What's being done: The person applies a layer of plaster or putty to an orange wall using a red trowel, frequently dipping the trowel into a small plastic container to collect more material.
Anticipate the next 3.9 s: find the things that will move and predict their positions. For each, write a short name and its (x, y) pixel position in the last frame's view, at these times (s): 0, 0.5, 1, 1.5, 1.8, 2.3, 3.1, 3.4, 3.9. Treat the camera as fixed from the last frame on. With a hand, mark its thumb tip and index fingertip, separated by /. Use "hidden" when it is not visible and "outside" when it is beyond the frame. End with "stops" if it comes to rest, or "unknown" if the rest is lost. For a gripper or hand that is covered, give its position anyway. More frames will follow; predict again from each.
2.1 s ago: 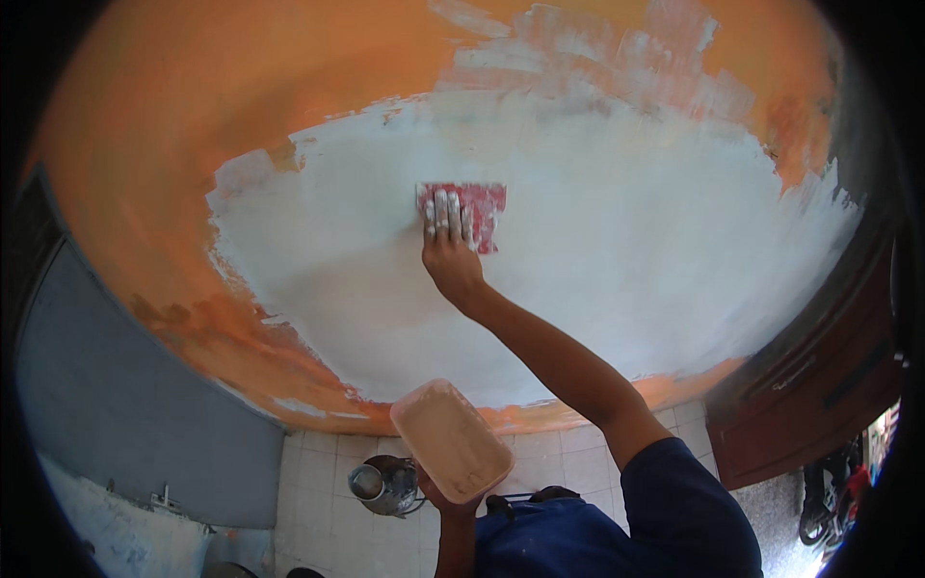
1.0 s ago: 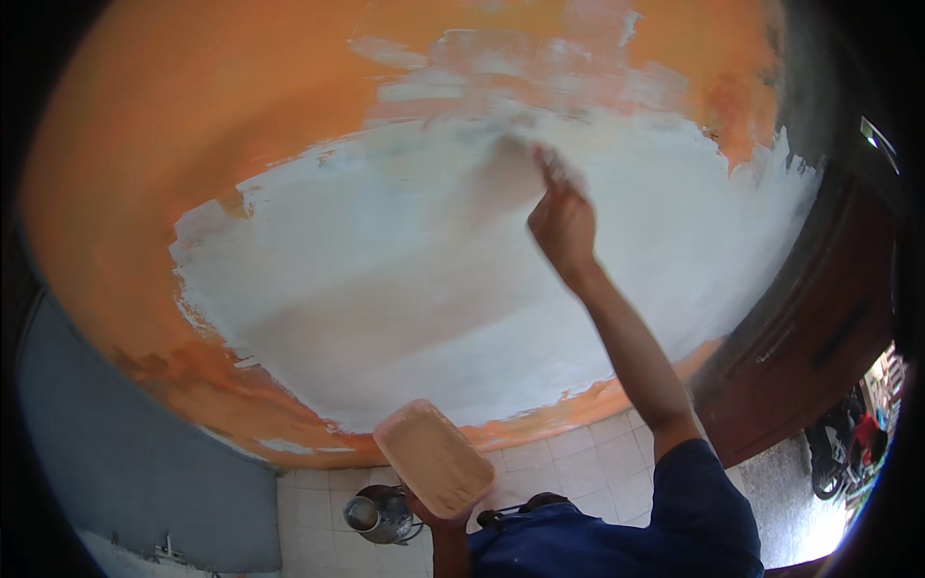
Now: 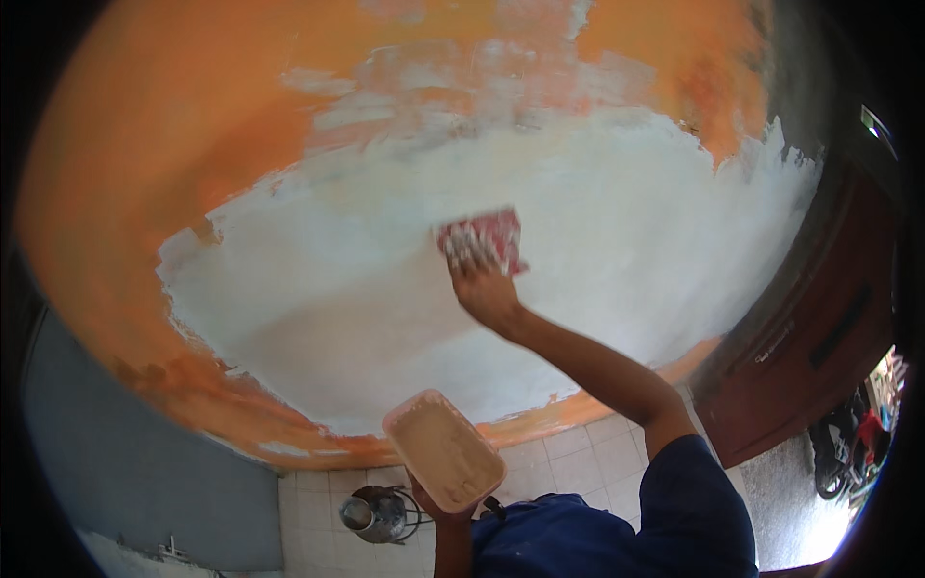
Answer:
red plastic trowel: (484, 240) (586, 120) (619, 92) (667, 155) (705, 154) (674, 140) (657, 153) (664, 130) (661, 151)
pink plastic putty container: (444, 452) (452, 457) (461, 464) (454, 462) (465, 455) (483, 443) (485, 430) (492, 448) (485, 461)
left hand: (435, 474)/(437, 438) (456, 479)/(444, 445) (446, 479)/(454, 450) (494, 480)/(449, 455) (511, 469)/(471, 443) (523, 453)/(487, 426) (497, 449)/(486, 424) (483, 461)/(489, 435) (466, 472)/(481, 448)
right hand: (466, 269)/(456, 238) (565, 164)/(555, 130) (623, 123)/(601, 77) (697, 164)/(690, 140) (723, 156)/(717, 143) (666, 165)/(669, 131) (653, 183)/(649, 148) (656, 158)/(657, 126) (647, 175)/(647, 142)

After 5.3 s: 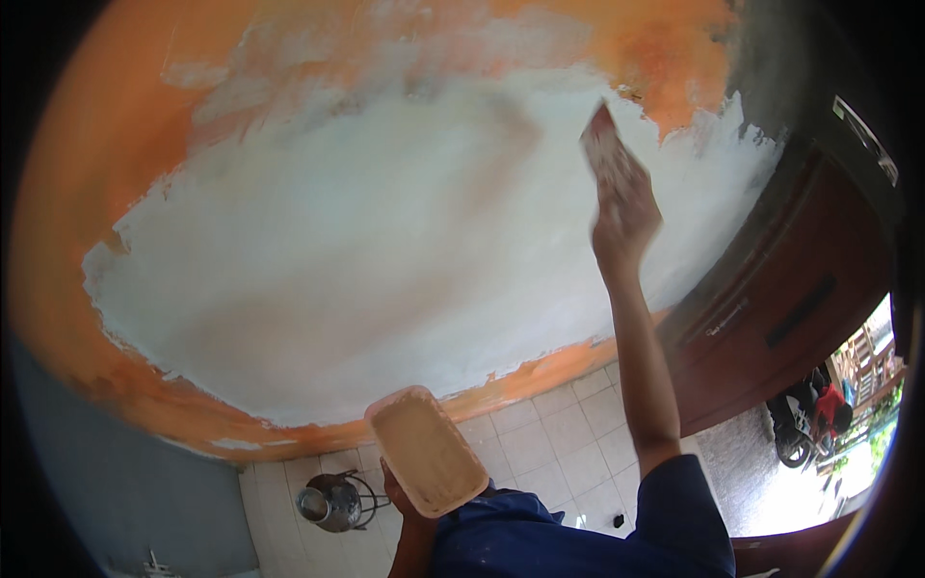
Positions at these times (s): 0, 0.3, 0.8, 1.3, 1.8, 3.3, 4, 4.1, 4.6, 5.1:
red plastic trowel: (606, 149) (562, 85) (536, 161) (531, 141) (588, 96) (554, 152) (561, 98) (549, 111) (573, 74) (529, 182)
left hand: (386, 462)/(405, 440) (392, 462)/(408, 436) (401, 450)/(422, 426) (401, 465)/(417, 437) unknown
right hand: (615, 182)/(613, 160) (545, 117)/(554, 84) (536, 190)/(531, 158) (515, 170)/(523, 142) (566, 132)/(567, 118) (572, 172)/(543, 146) (557, 119)/(551, 113) (533, 135)/(537, 124) (561, 101)/(557, 83) (527, 194)/(526, 174)

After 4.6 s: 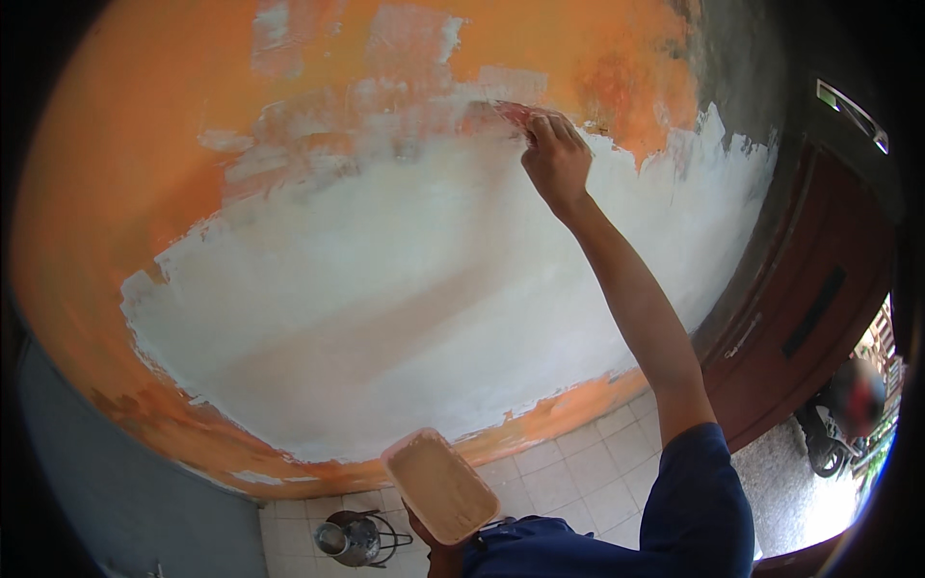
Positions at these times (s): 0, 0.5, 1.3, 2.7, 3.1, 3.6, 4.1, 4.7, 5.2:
red plastic trowel: (532, 120) (507, 222) (519, 223) (519, 196) (521, 224) (511, 389) (500, 449) (463, 469) (448, 476)
pink plastic putty container: hidden hidden (436, 480) (443, 488) (441, 490) (448, 490) (456, 496) (443, 499) (437, 495)
right hand: (526, 146)/(519, 131) (508, 233)/(504, 215) (522, 241)/(515, 212) (517, 223)/(504, 194) (525, 249)/(510, 222) (532, 391)/(523, 380) (519, 441)/(509, 427) (480, 463)/(474, 435) (462, 475)/(459, 444)

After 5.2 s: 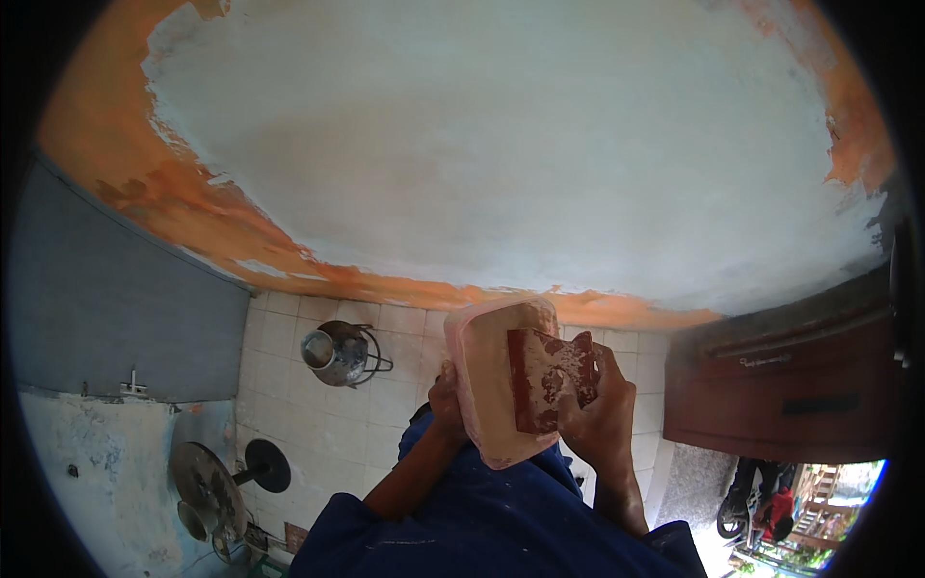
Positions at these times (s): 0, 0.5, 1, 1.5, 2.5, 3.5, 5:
red plastic trowel: (551, 379) (541, 382) (525, 367) (529, 350) (585, 368) (568, 345) (546, 290)
pink plastic putty container: (502, 380) (496, 373) (496, 370) (503, 373) hidden (504, 354) (453, 326)
right hand: (570, 386)/(579, 345) (562, 384)/(569, 352) (541, 375)/(556, 342) (549, 356)/(559, 325) (612, 370)/(593, 329) (587, 356)/(571, 319) (564, 300)/(556, 273)

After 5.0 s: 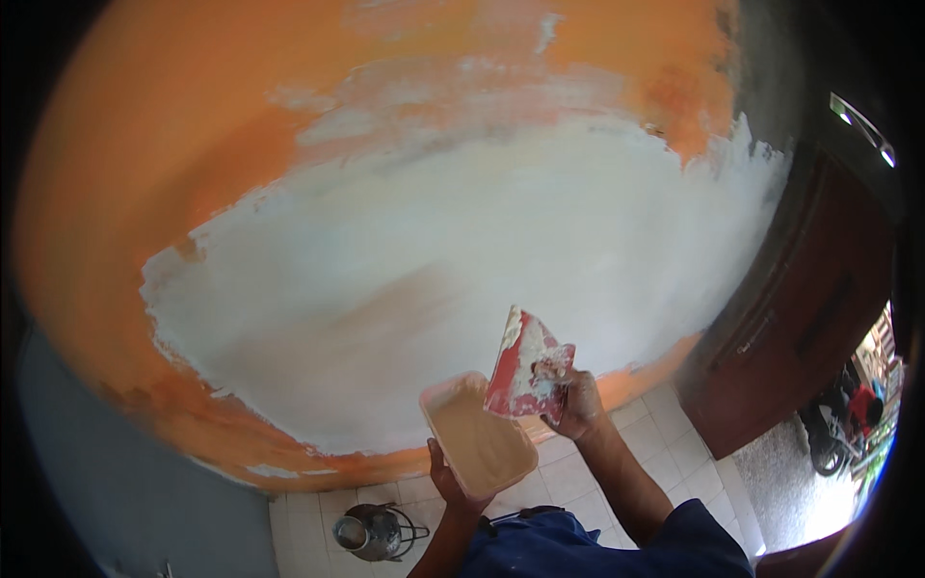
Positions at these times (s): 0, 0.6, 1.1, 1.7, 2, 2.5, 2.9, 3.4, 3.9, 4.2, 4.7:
red plastic trowel: (529, 368) (597, 226) (662, 148) (628, 145) (632, 165) (640, 121) (622, 146) (625, 133) (647, 158) (623, 127) (611, 114)
pink plastic putty container: (477, 436) (508, 421) (505, 414) (521, 405) (527, 407) (492, 420) (504, 414) (489, 423) (508, 423) (504, 429) (498, 432)
left hand: (433, 441)/(471, 417) (468, 428)/(502, 403) (469, 427)/(494, 398) (493, 418)/(511, 395) (496, 415)/(523, 391) (463, 431)/(478, 410) (490, 421)/(493, 403) (462, 433)/(476, 409) (476, 433)/(499, 407) (472, 442)/(495, 416) (486, 441)/(486, 419)
right hand: (544, 367)/(530, 355) (612, 231)/(604, 217) (662, 155)/(658, 141) (623, 167)/(619, 135) (630, 175)/(624, 150) (641, 143)/(636, 119) (632, 156)/(625, 142) (617, 156)/(618, 128) (645, 173)/(637, 146) (627, 150)/(621, 134) (607, 140)/(605, 109)

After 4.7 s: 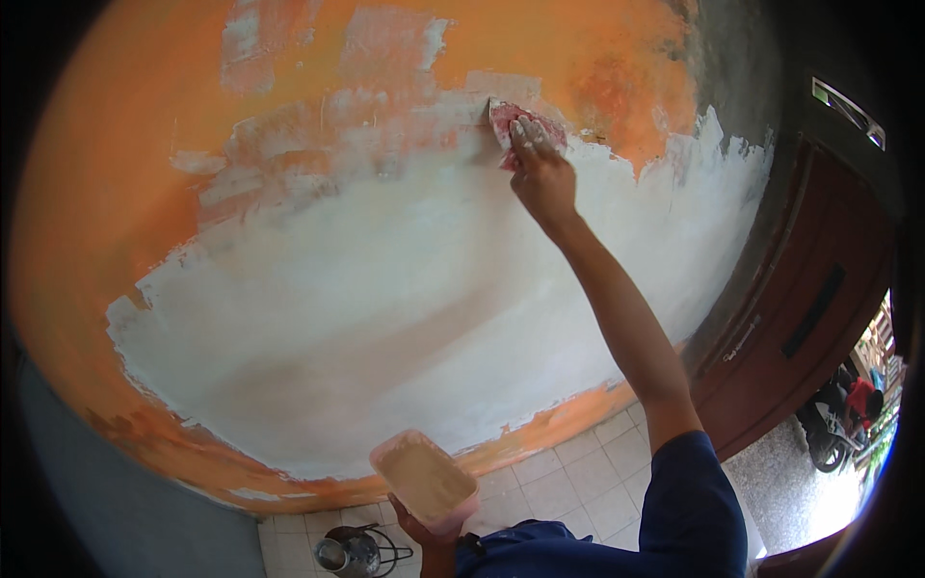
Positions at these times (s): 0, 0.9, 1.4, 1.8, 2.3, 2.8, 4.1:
red plastic trowel: (525, 130) (524, 127) (581, 136) (540, 166) (566, 122) (549, 152) (521, 200)
pink plastic putty container: (423, 481) (427, 487) (431, 488) (435, 478) (451, 474) (447, 476) (436, 475)
left hand: (409, 491)/(412, 468) (394, 500)/(415, 470) (397, 502)/(419, 470) (409, 490)/(425, 464) (417, 487)/(442, 459) (411, 487)/(437, 460) (407, 490)/(428, 465)
right hand: (524, 160)/(516, 125) (533, 153)/(516, 127) (588, 159)/(578, 132) (538, 198)/(525, 166) (577, 150)/(561, 133) (560, 181)/(549, 153) (527, 221)/(517, 198)

